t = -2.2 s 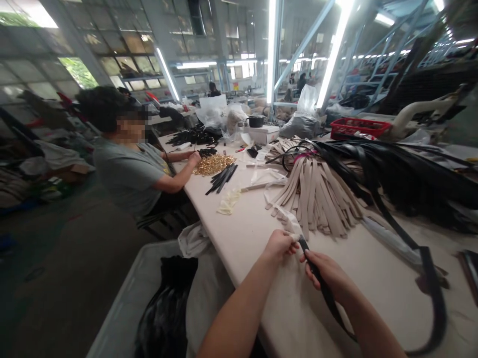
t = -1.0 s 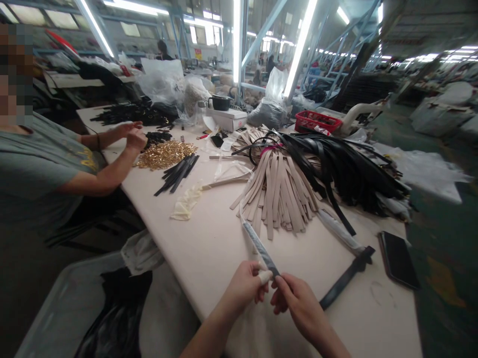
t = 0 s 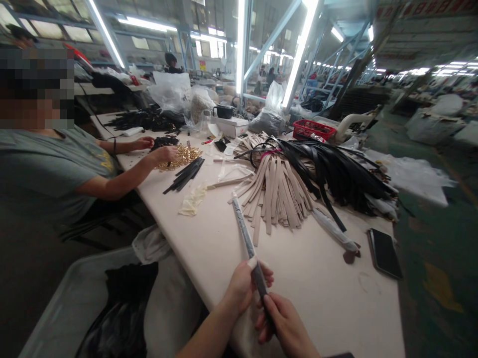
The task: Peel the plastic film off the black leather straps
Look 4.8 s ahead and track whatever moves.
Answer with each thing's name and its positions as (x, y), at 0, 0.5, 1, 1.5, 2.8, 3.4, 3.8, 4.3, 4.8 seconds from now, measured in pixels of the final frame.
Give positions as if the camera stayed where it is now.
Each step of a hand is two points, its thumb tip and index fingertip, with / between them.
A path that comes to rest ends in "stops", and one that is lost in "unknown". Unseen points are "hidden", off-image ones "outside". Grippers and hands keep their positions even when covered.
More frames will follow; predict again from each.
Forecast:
black leather strap: (265, 301) (257, 297) (258, 296) (262, 294) (281, 256) (255, 215) (257, 216) (270, 234) (266, 224)
clear plastic film sleeve: (245, 234) (242, 238) (246, 246) (250, 246) (263, 228) (252, 201) (253, 199) (262, 225) (263, 220)
left hand: (255, 253)/(263, 263) (255, 265)/(260, 274) (253, 254)/(258, 257) (253, 244)/(259, 245) (248, 202)/(252, 204) (256, 209)/(258, 208) (255, 203)/(259, 205) (256, 205)/(259, 205) (263, 211)/(264, 208)
right hand: (266, 296)/(259, 310) (257, 298)/(252, 315) (259, 298)/(253, 316) (264, 298)/(255, 312) (256, 221)/(257, 228) (257, 213)/(255, 221) (258, 212)/(255, 218) (237, 180)/(239, 187) (229, 156)/(226, 164)

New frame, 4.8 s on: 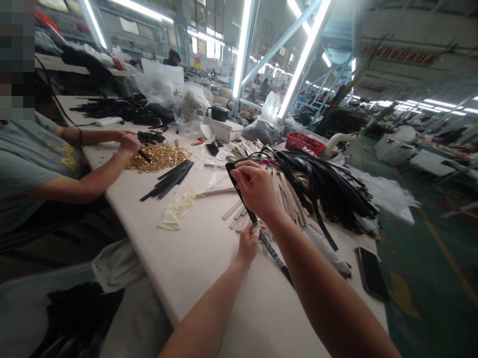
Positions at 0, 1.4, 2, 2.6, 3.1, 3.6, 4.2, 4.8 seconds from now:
black leather strap: (272, 254) (287, 254) (271, 253) (275, 254) stops
black leather strap: (316, 209) (316, 207) (294, 187) (309, 213) (304, 249) (303, 261) (303, 276) (301, 280)
clear plastic film sleeve: hidden hidden (220, 183) (230, 183) (245, 208) (241, 216) (240, 220) (239, 224)
left hand: (261, 229)/(262, 226) (282, 267)/(284, 244) (238, 228)/(241, 220) (219, 197)/(218, 197) (252, 225)/(249, 225) (255, 237)/(255, 238) (252, 236)/(254, 241) (249, 236)/(252, 242)
right hand: (234, 170)/(230, 178) (327, 234)/(328, 232) (281, 224)/(282, 220) (286, 221)/(282, 222) (258, 233)/(256, 238) unknown

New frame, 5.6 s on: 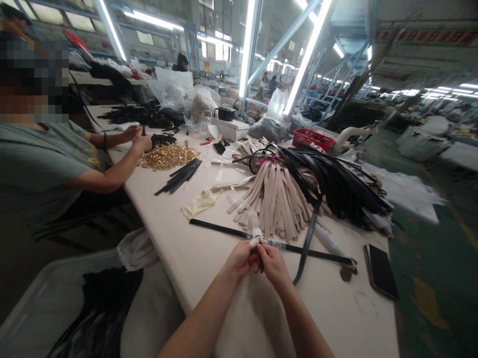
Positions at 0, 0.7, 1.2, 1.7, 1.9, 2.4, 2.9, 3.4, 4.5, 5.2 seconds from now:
black leather strap: (299, 274) (316, 327) (284, 335) (279, 326) (274, 306) (276, 305) (279, 313) (281, 308) (275, 302) (279, 314)
clear plastic film sleeve: (248, 214) (240, 223) (244, 230) (257, 242) (243, 233) (257, 239) (248, 231) (255, 244) (259, 248) (258, 254)
left hand: (260, 239)/(264, 247) (252, 248)/(257, 251) (257, 257)/(261, 268) (269, 267)/(273, 274) (262, 261)/(268, 268) (269, 269)/(276, 276) (271, 270)/(276, 277) (274, 275)/(280, 282) (272, 279)/(276, 284) (246, 232)/(251, 231)
right hand: (257, 244)/(253, 257) (265, 283)/(262, 300) (271, 289)/(267, 303) (270, 292)/(267, 306) (269, 291)/(265, 305) (271, 289)/(268, 307) (273, 292)/(269, 308) (279, 297)/(276, 316) (277, 307)/(272, 329) (260, 277)/(258, 284)

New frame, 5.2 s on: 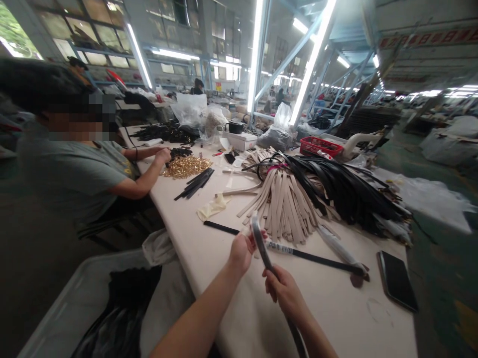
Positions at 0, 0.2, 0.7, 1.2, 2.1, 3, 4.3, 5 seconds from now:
black leather strap: (282, 303) (277, 311) (274, 312) (277, 320) (289, 303) (271, 271) (274, 289) (242, 290)
clear plastic film sleeve: (263, 249) (257, 266) (269, 301) (272, 310) (287, 296) (281, 282) (274, 291) (239, 284)
left hand: (253, 230)/(258, 230) (242, 218)/(245, 218) (246, 226)/(251, 230) (244, 236)/(252, 237) (251, 247)/(253, 250) (247, 243)/(248, 247) (318, 241)/(321, 241) (311, 272)/(318, 271)
right hand: (266, 270)/(264, 278) (260, 282)/(260, 288) (252, 254)/(250, 265) (251, 255)/(249, 267) (240, 218)/(240, 223) (243, 214)/(239, 203) (306, 262)/(298, 267) (320, 262)/(315, 257)

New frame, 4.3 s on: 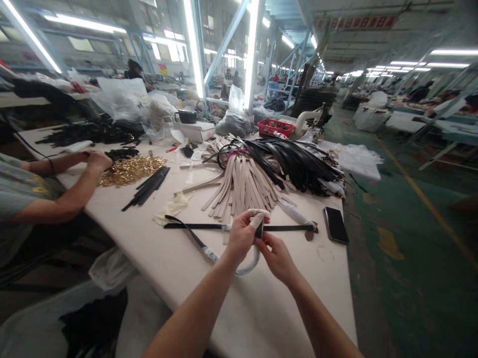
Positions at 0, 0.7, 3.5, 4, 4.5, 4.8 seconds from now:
black leather strap: (238, 271) (211, 282) (245, 241) (250, 237) stops
black leather strap: hidden hidden (258, 223) (263, 222) (266, 221) (274, 235)
clear plastic film sleeve: (239, 272) (208, 278) (246, 241) (251, 237) stops
clear plastic film sleeve: hidden hidden (170, 179) (182, 173) (197, 188) (210, 215)
left hand: (264, 217)/(269, 216) (265, 245)/(271, 242) (211, 232)/(215, 225) (184, 173)/(179, 174) (208, 205)/(209, 205) (227, 242)/(227, 245)
right hand: (259, 239)/(255, 244) (270, 235)/(267, 231) (227, 280)/(224, 275) unknown

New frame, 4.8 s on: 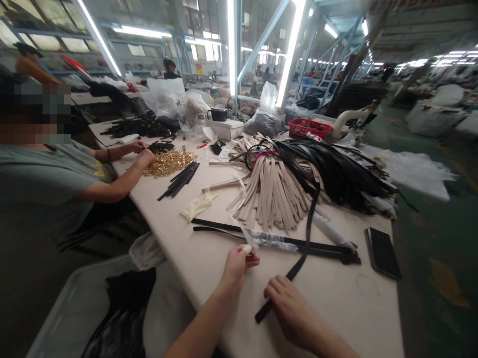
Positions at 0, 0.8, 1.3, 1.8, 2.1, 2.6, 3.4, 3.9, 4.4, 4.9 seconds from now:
black leather strap: (305, 251) (309, 274) (308, 275) (307, 278) (306, 281) (303, 301) (307, 309) (272, 312) (266, 331) (271, 330)
clear plastic film sleeve: (239, 219) (257, 229) (257, 231) (253, 234) (258, 234) (242, 228) (229, 229) (242, 238) (242, 237) (245, 242)
left hand: (252, 248)/(253, 251) (262, 260)/(262, 267) (261, 264)/(261, 269) (253, 265)/(255, 268) (259, 268)/(259, 275) (250, 262)/(253, 268) (254, 270)/(255, 276) (261, 277)/(262, 288) (263, 278)/(269, 292) (261, 271)/(267, 274)
right hand: (279, 307)/(268, 304) (268, 278)/(265, 286) (264, 278)/(261, 288) (263, 281)/(259, 289) (261, 284)/(258, 290) (260, 287)/(258, 303) (264, 292)/(263, 306) (265, 294)/(262, 311) (264, 309)/(259, 332) (266, 301)/(261, 317)

